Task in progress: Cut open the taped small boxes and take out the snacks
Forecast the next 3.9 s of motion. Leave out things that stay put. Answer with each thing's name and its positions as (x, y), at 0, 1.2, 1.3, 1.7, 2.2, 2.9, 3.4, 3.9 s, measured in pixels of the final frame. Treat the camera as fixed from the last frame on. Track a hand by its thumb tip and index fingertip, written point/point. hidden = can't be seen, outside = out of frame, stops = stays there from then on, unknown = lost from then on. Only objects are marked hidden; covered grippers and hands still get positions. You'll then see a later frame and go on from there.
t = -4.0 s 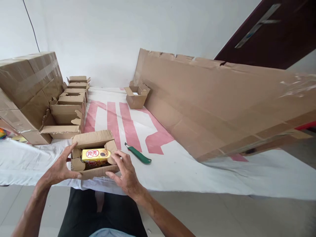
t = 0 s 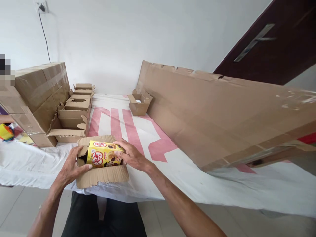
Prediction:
yellow snack box: (105, 153) (94, 131) (95, 130) (95, 124) (95, 127) (94, 127) (95, 124) (97, 113)
left hand: (90, 163)/(84, 146) (92, 140)/(88, 127) (91, 137)/(87, 124) (94, 133)/(88, 118) (93, 135)/(90, 125) (93, 136)/(91, 126) (93, 133)/(90, 126) (94, 124)/(90, 110)
right hand: (115, 151)/(111, 146) (105, 136)/(103, 134) (105, 134)/(102, 132) (102, 129)/(97, 129) (97, 131)/(98, 134) (99, 133)/(99, 136) (98, 127)/(98, 131) (105, 119)/(100, 116)

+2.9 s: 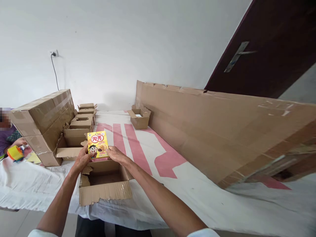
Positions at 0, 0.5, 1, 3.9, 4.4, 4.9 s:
yellow snack box: (98, 145) (98, 142) (99, 132) hidden hidden (125, 147)
left hand: (97, 153)/(95, 144) (97, 150)/(95, 143) (97, 142)/(93, 128) (82, 151)/(80, 156) (85, 158)/(85, 159) (84, 164)/(85, 162)
right hand: (103, 150)/(103, 153) (101, 145)/(102, 148) (107, 137)/(102, 134) unknown

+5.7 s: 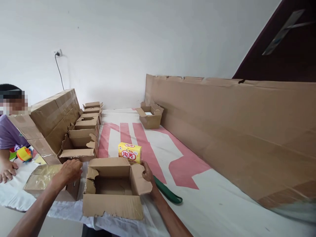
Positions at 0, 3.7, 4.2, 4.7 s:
open empty cardboard box: (80, 145) (91, 125) (92, 121) (94, 120)

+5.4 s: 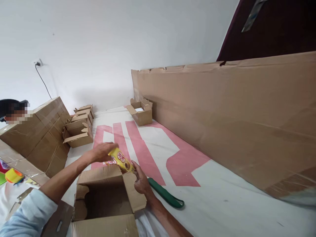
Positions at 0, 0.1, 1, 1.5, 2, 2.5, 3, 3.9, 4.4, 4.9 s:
small cardboard box with torn flaps: (106, 201) (106, 201) (106, 201) (106, 201) (105, 200) (78, 160) (78, 153) (77, 148) (74, 154) (74, 154)
yellow snack box: (120, 160) (113, 156) hidden hidden (78, 144) (78, 144) hidden hidden hidden hidden
small cardboard box with shiny tape: (52, 216) (52, 216) (52, 216) (52, 216) (52, 216) (52, 216) (52, 216) (52, 216) (52, 216) (40, 229)
left hand: (111, 159)/(114, 152) (103, 157)/(105, 149) unknown
right hand: (129, 178)/(128, 162) (129, 178)/(129, 162) (130, 177)/(128, 165) (131, 180)/(127, 165) (129, 178)/(127, 164) (127, 175)/(127, 164) (127, 175)/(127, 164) (127, 175)/(127, 165) (127, 178)/(128, 168) (125, 183)/(126, 171)

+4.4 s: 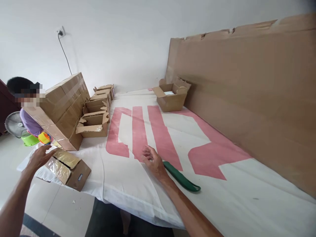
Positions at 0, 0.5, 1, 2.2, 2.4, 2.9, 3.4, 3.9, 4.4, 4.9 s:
green utility knife: (181, 178) (181, 178) (181, 178) (169, 169) (175, 171) (177, 172) (173, 168) (178, 164) (140, 151) (136, 147)
small cardboard box with shiny tape: (69, 169) (70, 172) (105, 169) (107, 164) (108, 163) (107, 164) (107, 162) (107, 161) (109, 166) (110, 163)
left hand: (58, 148)/(55, 149) (57, 160)/(57, 158) (87, 166)/(89, 158) (94, 161)/(96, 155) (92, 160)/(96, 155) (89, 164)/(95, 155) (91, 159)/(95, 154) (95, 163)/(95, 152) (96, 167)/(97, 155) (98, 171)/(96, 151)

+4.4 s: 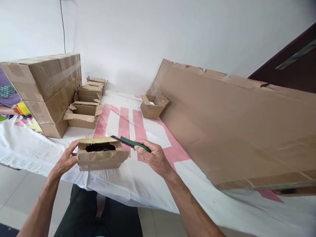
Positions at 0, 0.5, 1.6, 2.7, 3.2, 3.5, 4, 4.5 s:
green utility knife: (134, 144) (131, 140) (153, 166) (153, 166) (153, 166) (153, 166) (153, 166) hidden
left hand: (86, 155)/(87, 143) (87, 159)/(86, 140) (94, 157)/(91, 140) (88, 151)/(87, 140) (96, 158)/(91, 133) (97, 159)/(93, 135) (92, 148)/(92, 136) (91, 148)/(94, 142)
right hand: (133, 146)/(131, 146) (128, 141)/(126, 144) (129, 156)/(131, 147) (125, 147)/(120, 148) (127, 154)/(125, 152) (120, 168)/(118, 169) (115, 161)/(113, 164) (111, 155)/(108, 155)

